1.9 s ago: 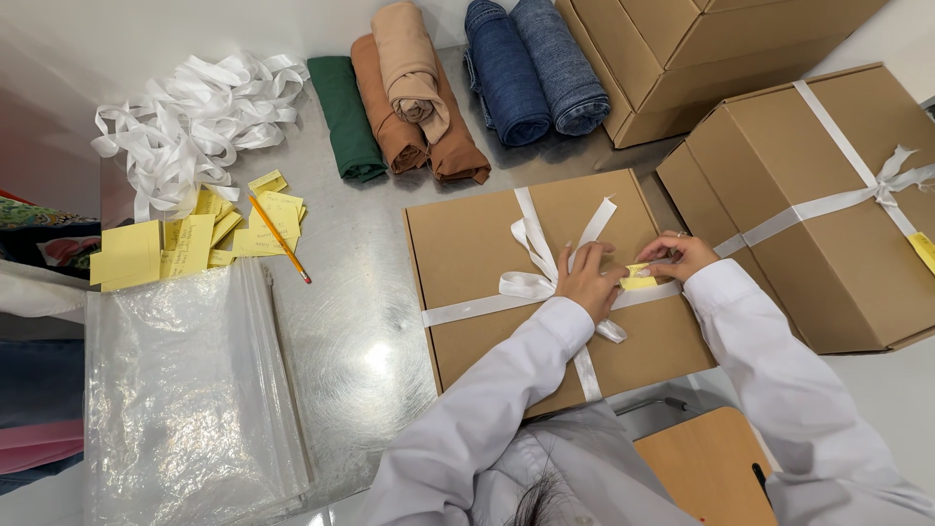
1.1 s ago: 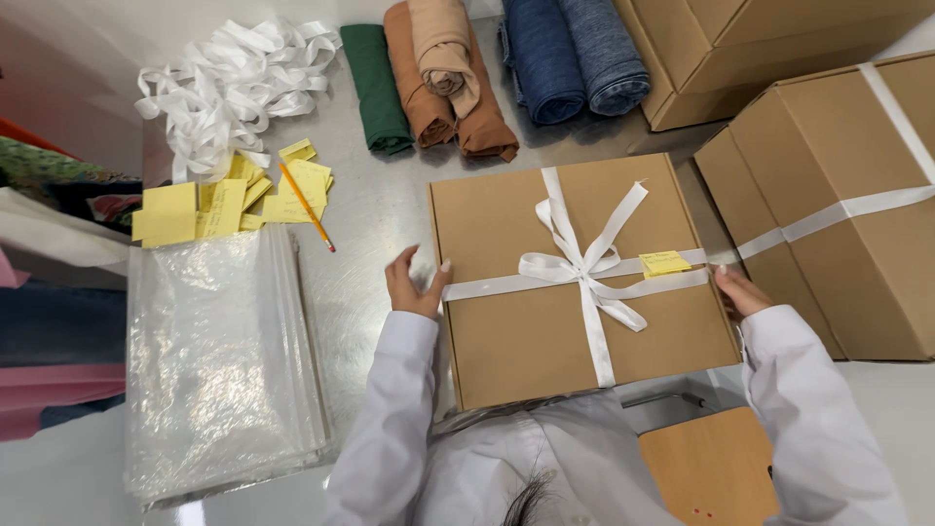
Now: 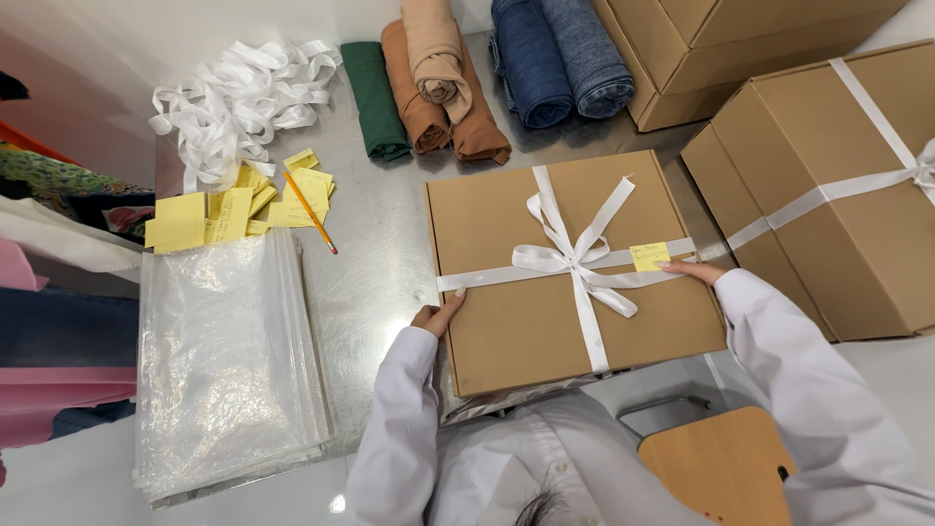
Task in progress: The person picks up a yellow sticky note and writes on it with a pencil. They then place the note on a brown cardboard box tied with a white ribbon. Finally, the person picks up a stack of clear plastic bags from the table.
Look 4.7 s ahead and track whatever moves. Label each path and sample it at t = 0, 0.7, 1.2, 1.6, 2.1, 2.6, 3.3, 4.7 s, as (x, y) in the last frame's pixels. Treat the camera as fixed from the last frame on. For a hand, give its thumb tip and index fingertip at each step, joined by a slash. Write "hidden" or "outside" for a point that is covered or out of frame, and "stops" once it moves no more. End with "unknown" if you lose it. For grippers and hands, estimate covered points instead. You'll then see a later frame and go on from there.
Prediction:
brown cardboard box tied with white ribbon: (573, 270) (785, 225) outside outside outside outside outside hidden
yellow sticky note with writing: (650, 257) (904, 267) outside outside outside outside outside hidden
left hand: (469, 293)/(443, 314) (533, 217)/(558, 221) (708, 122)/(714, 128) (753, 99)/(711, 114) (748, 125)/(711, 119) (740, 131)/(706, 118) (753, 142)/(713, 129) (346, 355)/(360, 344)
right hand: (650, 271)/(663, 266) (914, 284)/(905, 258) outside outside outside outside outside (479, 282)/(471, 276)

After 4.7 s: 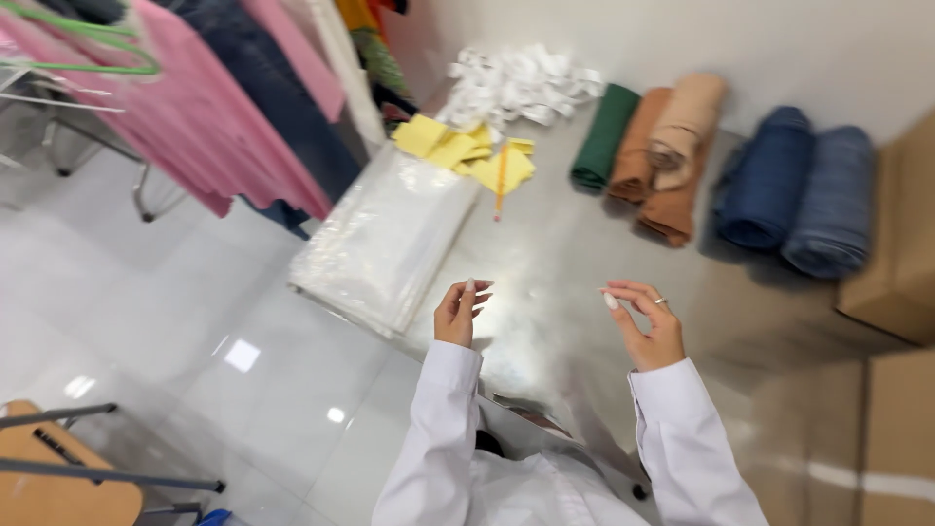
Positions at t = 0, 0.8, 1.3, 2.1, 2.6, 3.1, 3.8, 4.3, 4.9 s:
clear plastic bag: hidden (390, 235) (393, 234) (500, 250) (530, 268) (518, 297) (543, 300) (538, 296) (528, 292)
left hand: (472, 281)/(484, 283) (426, 278)/(409, 272) (424, 278)/(417, 270) (466, 244)/(475, 250) (452, 252)/(446, 257) (549, 285)/(540, 278) (594, 296)/(589, 293) (453, 218)/(454, 219) (480, 243)/(477, 230)
right hand: (607, 302)/(604, 294) (511, 272)/(507, 260) (517, 275)/(513, 266) (541, 242)/(528, 241) (599, 265)/(604, 250) (588, 280)/(585, 280) (602, 291)/(604, 285) (611, 292)/(617, 284) (609, 283)/(605, 277)

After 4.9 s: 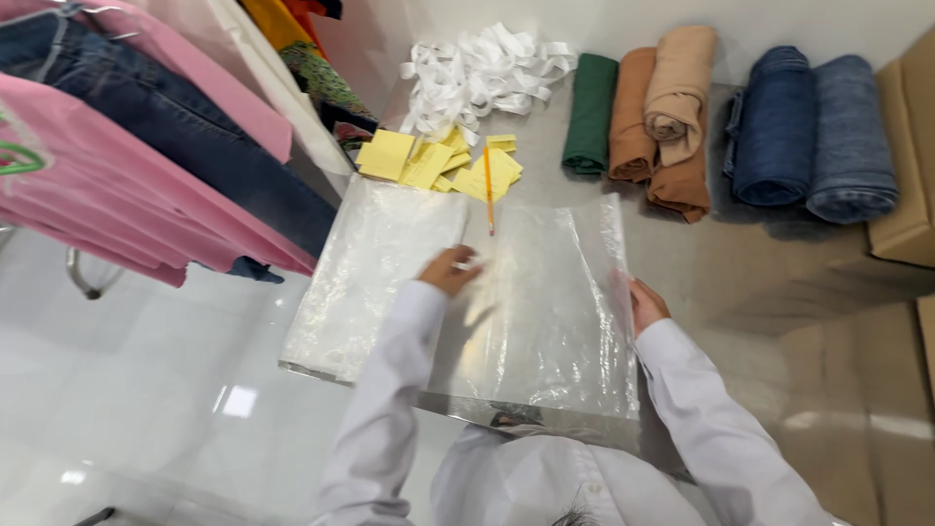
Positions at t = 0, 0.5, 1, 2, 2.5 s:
left hand: (483, 268)/(475, 253) (620, 304)/(607, 310) (603, 296)/(605, 300) (553, 346)/(542, 351) (552, 351)/(549, 355)
right hand: (627, 279)/(620, 273) (612, 305)/(606, 294) (613, 359)/(620, 365) (549, 325)/(554, 345) (549, 337)/(567, 353)

